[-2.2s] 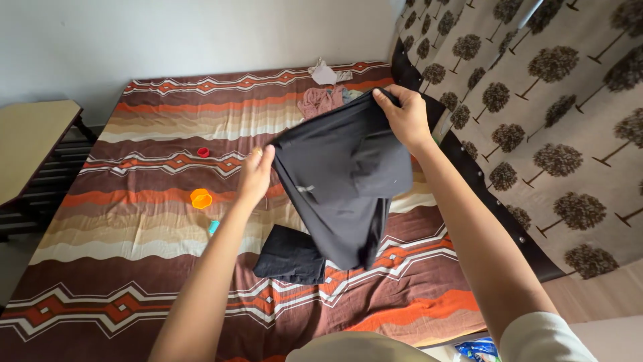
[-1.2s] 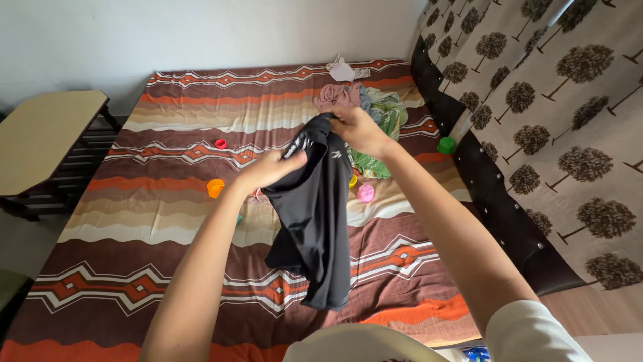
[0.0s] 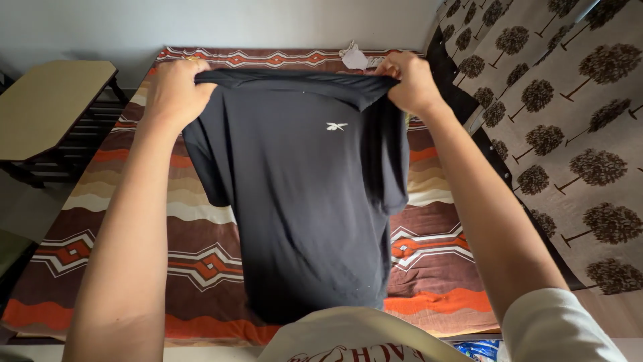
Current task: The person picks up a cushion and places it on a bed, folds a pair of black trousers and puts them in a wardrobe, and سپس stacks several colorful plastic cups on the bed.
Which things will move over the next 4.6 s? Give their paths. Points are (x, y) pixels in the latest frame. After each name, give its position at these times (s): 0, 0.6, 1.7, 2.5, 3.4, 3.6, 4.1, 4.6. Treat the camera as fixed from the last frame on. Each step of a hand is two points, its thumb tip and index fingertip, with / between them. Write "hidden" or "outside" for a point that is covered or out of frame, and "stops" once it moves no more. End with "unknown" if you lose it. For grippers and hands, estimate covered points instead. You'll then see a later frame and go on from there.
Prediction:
black T-shirt with white logo: (306, 186) (298, 154) (323, 164) (321, 162) (287, 160) (276, 174) (309, 219) (296, 204)
left hand: (214, 84)/(207, 70) (217, 88)/(203, 78) (314, 71)/(316, 67) (295, 73)/(274, 73) (270, 41)/(284, 40) (224, 48)/(229, 45) (306, 189)/(297, 154) (313, 183)/(311, 158)
right hand: (392, 87)/(380, 72) (387, 67)/(387, 69) (311, 121)/(305, 104) (349, 119)/(351, 113) (319, 161)/(317, 155) (311, 189)/(305, 177) (311, 165)/(305, 163) (311, 196)/(303, 155)

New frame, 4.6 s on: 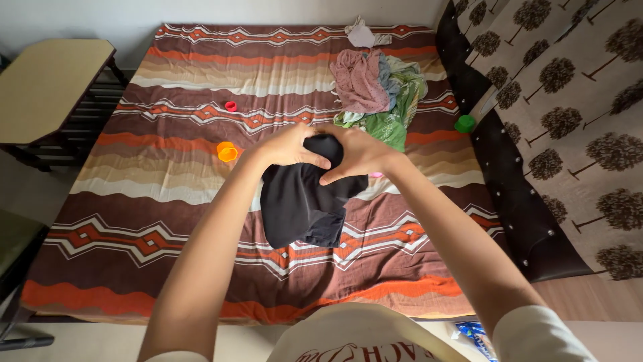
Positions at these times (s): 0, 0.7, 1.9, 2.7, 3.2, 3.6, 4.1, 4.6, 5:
black T-shirt with white logo: (309, 189) (336, 125) (292, 207) (317, 226) (315, 233) (300, 233) (256, 247) (200, 316) outside
folded black trousers: (323, 231) (323, 231) (324, 206) (338, 222) (337, 233) (331, 229) (305, 224) hidden hidden
left hand: (327, 167)/(324, 142) (269, 164)/(283, 167) (278, 192)/(293, 186) (299, 232)/(293, 222) (305, 237)/(300, 241) (277, 246)/(278, 246) (218, 260)/(227, 243) (119, 355)/(136, 321) outside
right hand: (326, 181)/(317, 139) (321, 95)/(324, 89) (314, 181)/(310, 188) (333, 238)/(342, 238) (330, 240)/(336, 243) (335, 226)/(324, 230) (296, 201)/(286, 230) (204, 224)/(174, 271) (34, 361)/outside

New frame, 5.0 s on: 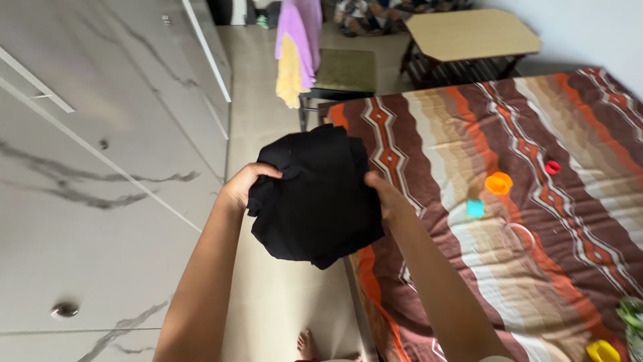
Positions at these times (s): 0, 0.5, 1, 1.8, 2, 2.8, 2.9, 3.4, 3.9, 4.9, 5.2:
black T-shirt with white logo: (313, 196) (226, 155) (124, 158) (140, 167) (153, 167) (207, 146) (215, 155) (159, 170) (43, 255) outside outside
white marbled wardrobe door with lock: (90, 251) (90, 251) (90, 251) (5, 45) (11, 35) (49, 63) (51, 68) (59, 186) stops
left hand: (278, 173)/(286, 172) (176, 154)/(181, 120) outside (91, 52)/(31, 65) (68, 77)/(35, 76) (143, 47)/outside (114, 29)/outside (41, 104)/outside outside outside unknown
right hand: (373, 175)/(339, 169) (244, 162)/(241, 135) (152, 164)/(133, 131) (132, 125)/(103, 105) (134, 132)/(103, 112) (190, 123)/(184, 110) (184, 130)/(183, 114) (140, 124)/(138, 118) (69, 223)/(44, 216) outside unknown

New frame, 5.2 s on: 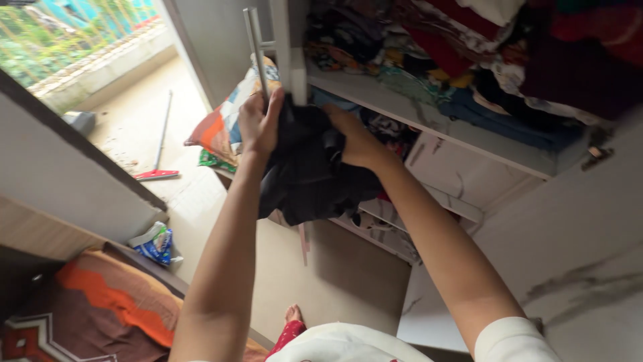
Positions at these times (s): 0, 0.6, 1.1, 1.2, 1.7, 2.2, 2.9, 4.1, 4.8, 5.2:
black T-shirt with white logo: (306, 159) (276, 148) (255, 82) (269, 83) (288, 58) outside outside outside outside outside
folded black trousers: hidden hidden (317, 165) (324, 163) (317, 141) (315, 99) (288, 41) hidden hidden hidden
white marbled wardrobe door: (281, 70) (204, 72) (114, 95) stops
left hand: (280, 89)/(271, 104) (181, 80)/(166, 73) (224, 121)/(252, 125) (215, 104)/(248, 104) (259, 87)/(266, 87) (253, 50)/(266, 60) outside (274, 48)/(252, 33) (246, 68)/(239, 56) (201, 73)/(200, 68)
right hand: (321, 144)/(318, 113) (277, 141)/(272, 126) (316, 65)/(313, 74) (322, 68)/(316, 78) (318, 88)/(317, 83) (324, 34)/(318, 32) outside (293, 54)/(290, 30) (286, 55)/(283, 48) (262, 55)/(256, 54)

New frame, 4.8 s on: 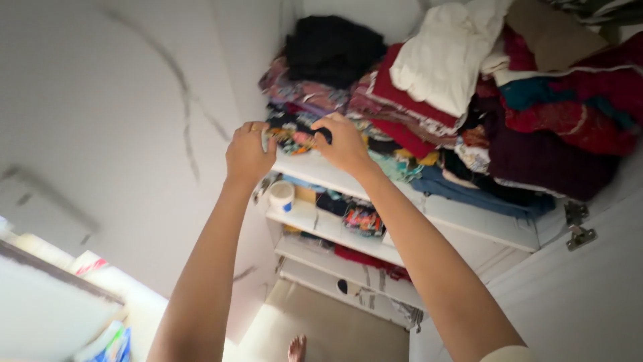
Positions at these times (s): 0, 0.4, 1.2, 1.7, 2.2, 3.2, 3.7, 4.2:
white marbled wardrobe door: (126, 141) (126, 141) (292, 114) (281, 116) (327, 99) (374, 120) (513, 123) (600, 321)
left hand: (272, 140)/(266, 125) (218, 145)/(218, 139) (228, 157)/(226, 139) (238, 146)/(239, 143) (332, 138)/(325, 128) (495, 205)/(480, 190) (630, 280)/(608, 262) outside
right hand: (318, 134)/(316, 127) (289, 136)/(282, 133) (225, 137)/(236, 114) (237, 129)/(260, 94) (347, 124)/(365, 97) (524, 175)/(566, 159) outside unknown

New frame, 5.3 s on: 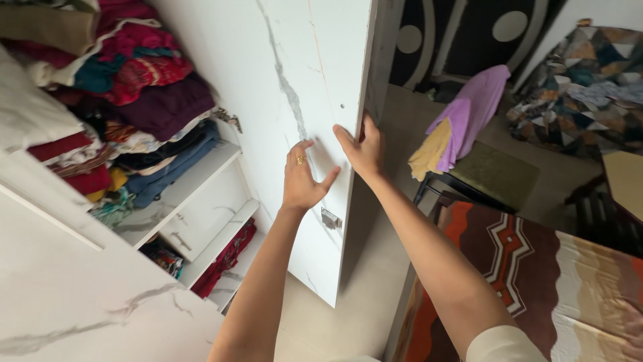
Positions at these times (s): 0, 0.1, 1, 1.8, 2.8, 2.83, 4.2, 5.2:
white marbled wardrobe door with lock: (306, 111) (294, 113) (133, 60) (164, 73) (383, 235) (383, 235) hidden hidden
left hand: (337, 171)/(309, 142) (334, 174)/(299, 138) (81, 103)/outside (87, 105)/(39, 97) (491, 249)/(499, 228) (506, 256)/(514, 233) outside outside
right hand: (336, 126)/(347, 111) (324, 130)/(335, 117) (74, 73)/(78, 68) (114, 95)/(103, 81) (587, 241)/(586, 234) (608, 251)/(608, 246) outside outside

